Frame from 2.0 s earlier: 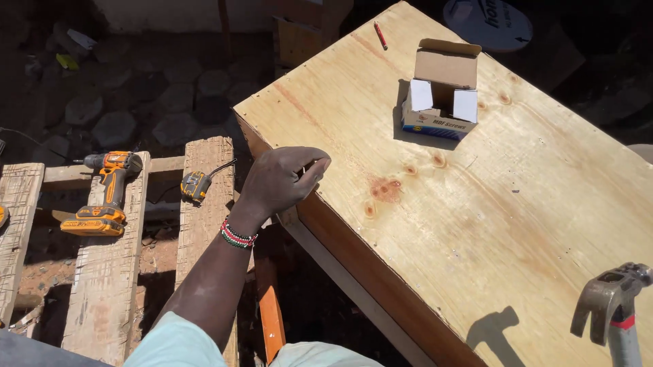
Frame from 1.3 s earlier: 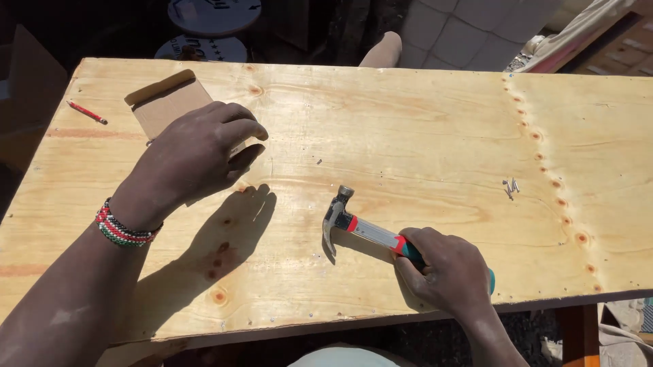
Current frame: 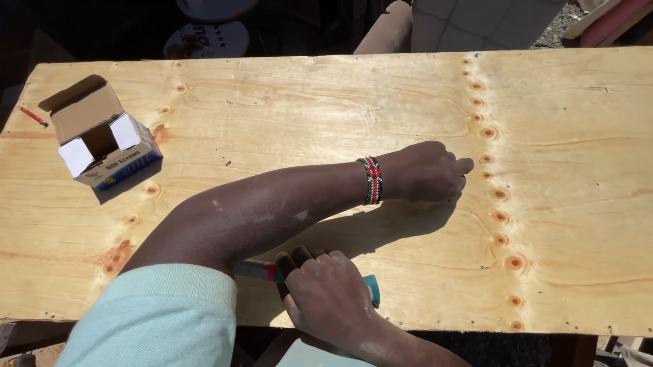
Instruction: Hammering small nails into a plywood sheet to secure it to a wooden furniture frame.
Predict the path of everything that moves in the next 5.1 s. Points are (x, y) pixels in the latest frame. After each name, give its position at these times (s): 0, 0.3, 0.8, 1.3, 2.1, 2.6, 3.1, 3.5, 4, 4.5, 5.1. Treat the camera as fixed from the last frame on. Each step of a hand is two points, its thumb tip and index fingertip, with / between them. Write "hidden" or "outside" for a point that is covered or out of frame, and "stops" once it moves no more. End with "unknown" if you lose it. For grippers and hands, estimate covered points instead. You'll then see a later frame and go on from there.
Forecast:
claw hammer with teal, red and grey handle: (267, 271) (260, 280) (254, 281) (266, 224) outside outside outside outside outside outside outside
left hand: (444, 178)/(431, 187) (360, 117)/(366, 120) (204, 105)/(200, 106) unknown
right hand: (292, 294)/(312, 299) (285, 287)/(290, 272) (302, 283)/(304, 269) (300, 264)/(310, 248) (74, 287)/(87, 285) (24, 297)/(57, 297) (5, 298)/(32, 277) outside/(3, 274) (39, 304)/(72, 284) (7, 288)/(43, 272) (100, 294)/(124, 280)

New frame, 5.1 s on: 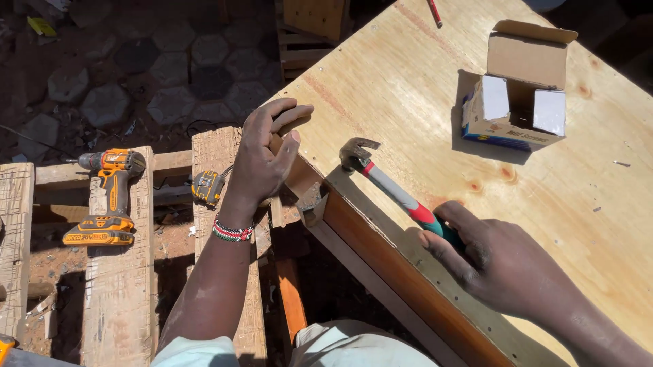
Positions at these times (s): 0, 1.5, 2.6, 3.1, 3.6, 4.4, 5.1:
claw hammer with teal, red and grey handle: (411, 205) outside outside outside outside outside hidden
small dark nail: (621, 163) (621, 163) (621, 163) (621, 163) (621, 163) outside outside
left hand: (295, 135)/(295, 104) (487, 101)/(498, 81) outside outside outside (644, 302)/(647, 310) outside
right hand: (425, 242)/(436, 241) outside outside outside outside outside outside

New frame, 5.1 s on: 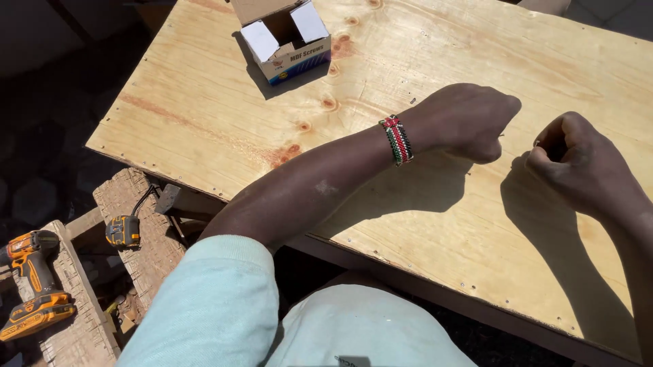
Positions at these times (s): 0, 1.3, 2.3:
left hand: (483, 138)/(490, 129) outside (290, 33)/(296, 2)
right hand: (536, 155)/(544, 155) (307, 60)/(333, 2) (282, 63)/outside

